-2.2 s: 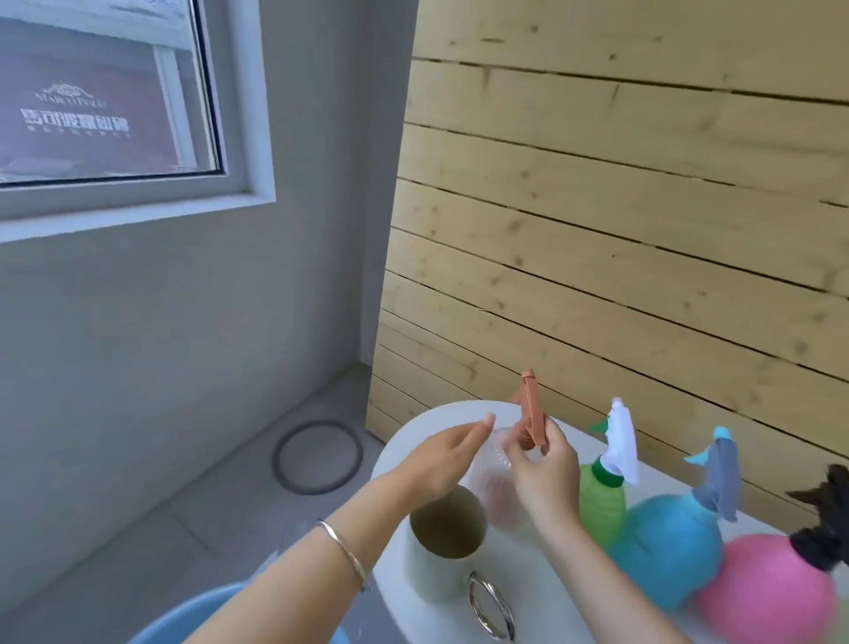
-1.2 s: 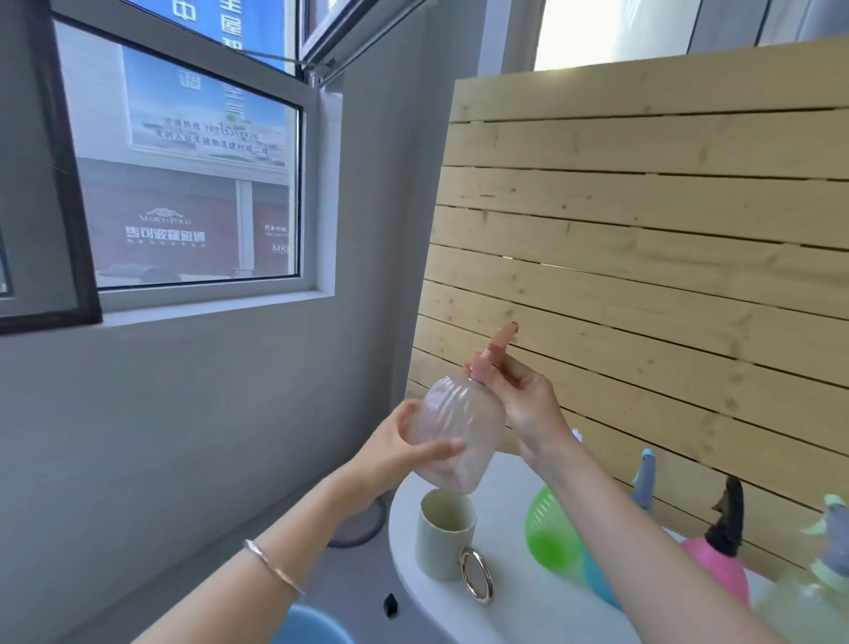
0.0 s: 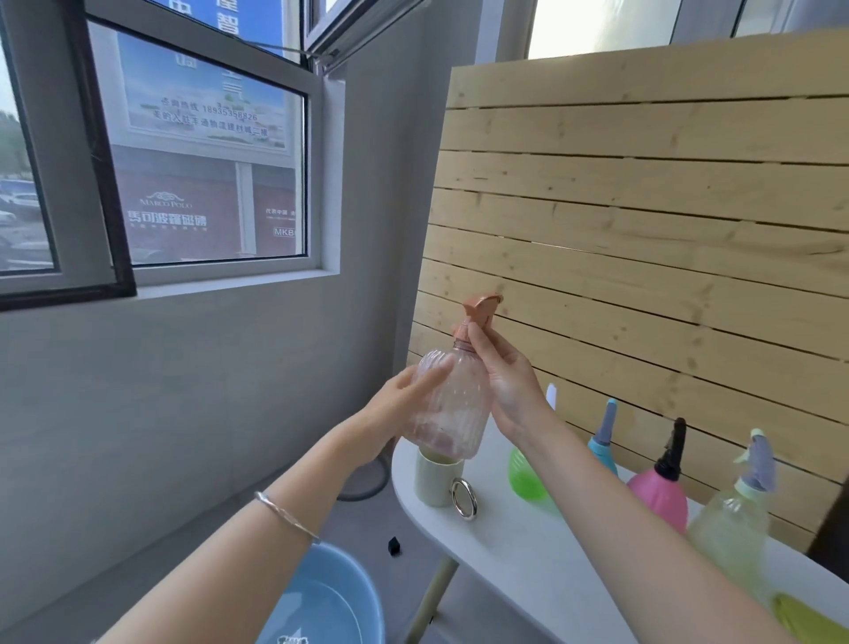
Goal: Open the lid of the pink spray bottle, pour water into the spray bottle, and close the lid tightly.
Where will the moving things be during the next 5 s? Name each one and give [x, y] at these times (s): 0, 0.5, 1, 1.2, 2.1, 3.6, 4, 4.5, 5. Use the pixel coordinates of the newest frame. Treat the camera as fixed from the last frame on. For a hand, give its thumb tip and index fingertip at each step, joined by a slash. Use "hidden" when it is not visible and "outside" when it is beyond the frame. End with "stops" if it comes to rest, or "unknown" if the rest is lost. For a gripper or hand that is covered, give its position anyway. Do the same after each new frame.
clear pink ribbed bottle: [450, 404] [449, 411] [444, 460] [461, 464] [482, 495] [223, 579] [222, 610] [224, 632] [215, 640]
salmon pink spray head with tube: [478, 316] [484, 316] [554, 271] [580, 257] [551, 533] [545, 534] hidden hidden hidden
cream mug with metal ring handle: [439, 479] [439, 479] [439, 479] [439, 479] [439, 479] [328, 580] [321, 616] [308, 630] [299, 627]
left hand: [458, 354]/[460, 369] [468, 377]/[443, 365] [457, 415]/[449, 428] [485, 427]/[472, 428] [489, 464]/[476, 465] [242, 561]/[235, 562] [242, 598]/[225, 584] [237, 625]/[226, 604] [234, 642]/[219, 615]
right hand: [467, 326]/[456, 328] [462, 331]/[455, 328] [533, 278]/[521, 277] [551, 267]/[546, 269] [550, 542]/[550, 538] [341, 546]/[346, 574] [318, 590]/[330, 609] [299, 612]/[313, 627] [312, 590]/[336, 600]

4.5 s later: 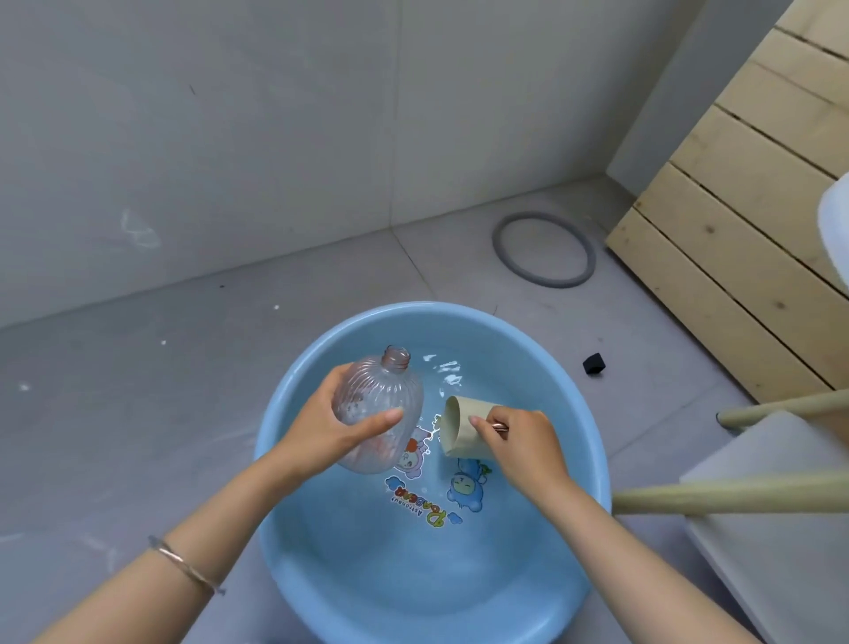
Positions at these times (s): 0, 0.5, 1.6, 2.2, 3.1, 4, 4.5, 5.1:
clear pink ribbed bottle: [377, 413] [364, 418] [382, 436] [383, 441] [388, 445] stops
cream mug with metal ring handle: [474, 428] [451, 416] [421, 405] [434, 403] [437, 395] [441, 385] [439, 376] [435, 366]
left hand: [399, 417]/[379, 369] [392, 438]/[370, 379] [408, 476]/[388, 398] [411, 477]/[390, 396] [418, 479]/[394, 404] [421, 478]/[397, 407] stops
right hand: [474, 412]/[494, 443] [506, 399]/[548, 434] [505, 363]/[540, 410] [503, 360]/[535, 396] [493, 356]/[537, 389] [480, 355]/[529, 390] [468, 359]/[516, 387] [451, 369]/[495, 397]

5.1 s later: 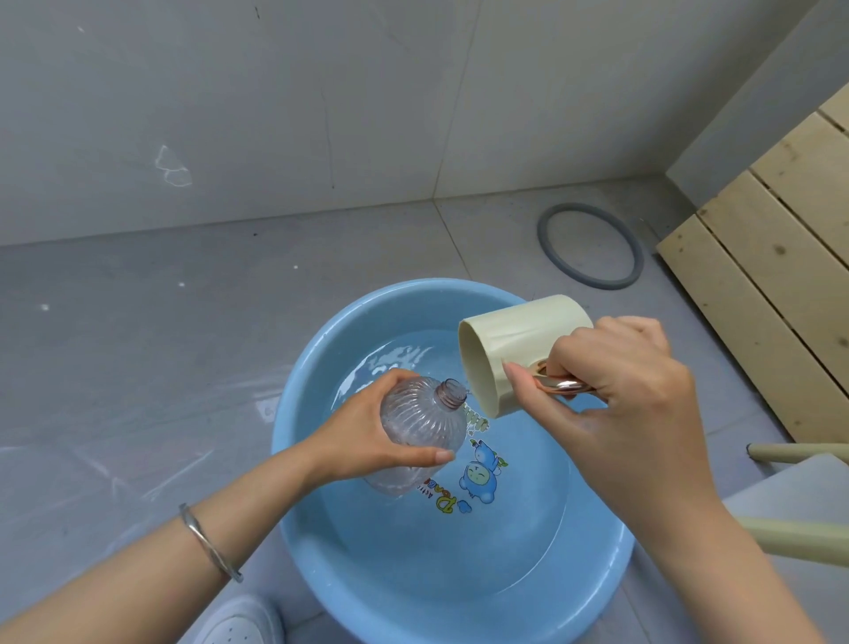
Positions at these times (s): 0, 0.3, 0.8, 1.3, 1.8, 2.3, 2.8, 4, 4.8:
cream mug with metal ring handle: [524, 352] [528, 378] [508, 438] [497, 445] [521, 410] [522, 407] [533, 399] [547, 380] [542, 369]
right hand: [516, 356]/[566, 396] [557, 336]/[593, 385] [513, 414]/[529, 442] [517, 422]/[536, 455] [585, 392]/[619, 430] [582, 376]/[610, 422] [577, 365]/[610, 409] [575, 364]/[617, 405] [545, 370]/[598, 408]

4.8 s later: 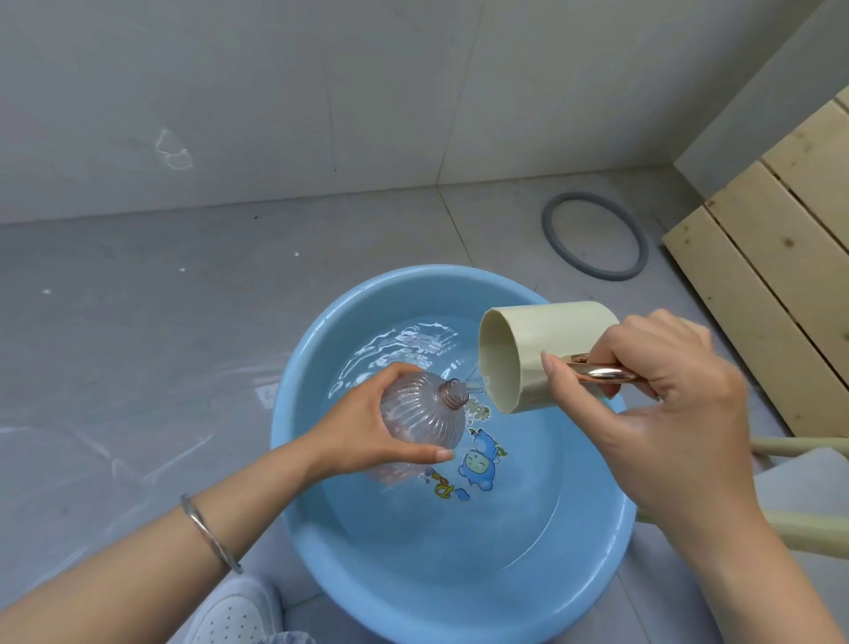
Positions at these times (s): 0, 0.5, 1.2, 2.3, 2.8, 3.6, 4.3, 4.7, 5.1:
cream mug with metal ring handle: [547, 355] [539, 358] [508, 437] [531, 387] [536, 380] [545, 367] [534, 357] [523, 367] [529, 436]
right hand: [550, 355]/[603, 394] [547, 366]/[595, 402] [509, 423]/[542, 447] [596, 363]/[625, 411] [575, 366]/[611, 406] [566, 365]/[615, 410] [527, 375]/[571, 416] [548, 373]/[591, 417] [535, 420]/[571, 447]

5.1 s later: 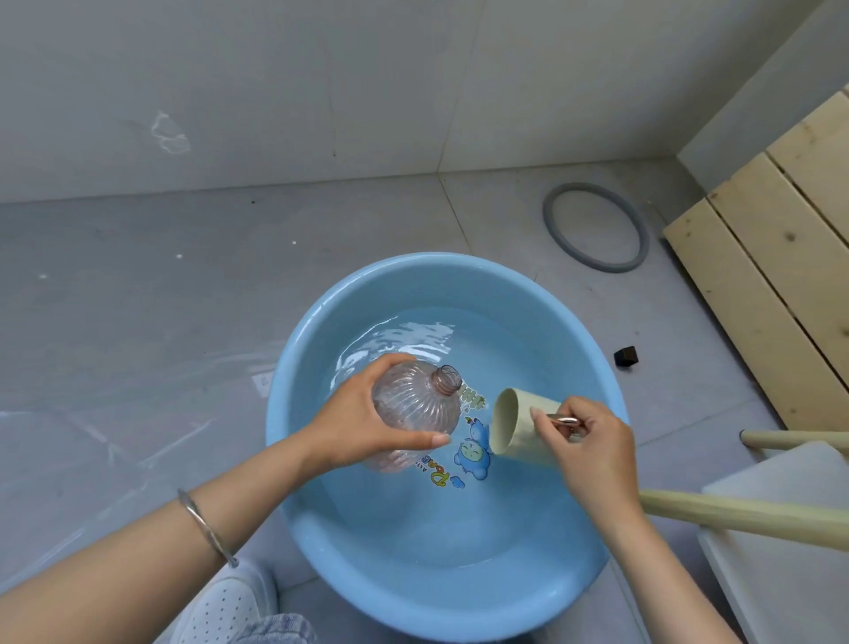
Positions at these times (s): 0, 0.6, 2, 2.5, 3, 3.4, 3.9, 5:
cream mug with metal ring handle: [527, 426] [537, 414] [547, 345] [536, 334] [536, 407] [528, 427] [541, 413] [544, 349]
right hand: [532, 410]/[568, 438] [561, 396]/[591, 431] [560, 357]/[606, 399] [532, 365]/[579, 412] [552, 395]/[584, 427] [525, 424]/[558, 447] [563, 394]/[592, 431] [556, 357]/[600, 400]

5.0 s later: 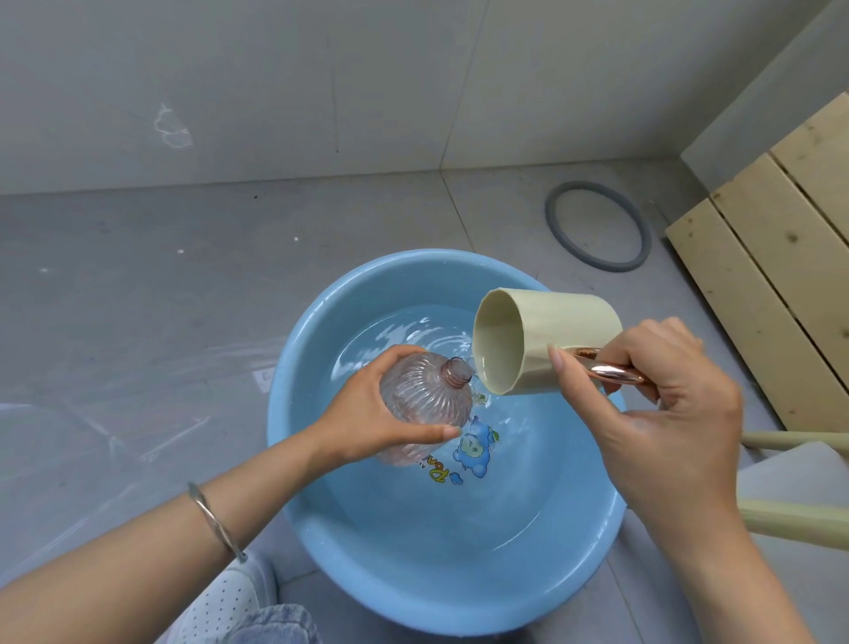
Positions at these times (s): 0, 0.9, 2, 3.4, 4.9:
clear pink ribbed bottle: [424, 404] [422, 404] [806, 144] hidden hidden

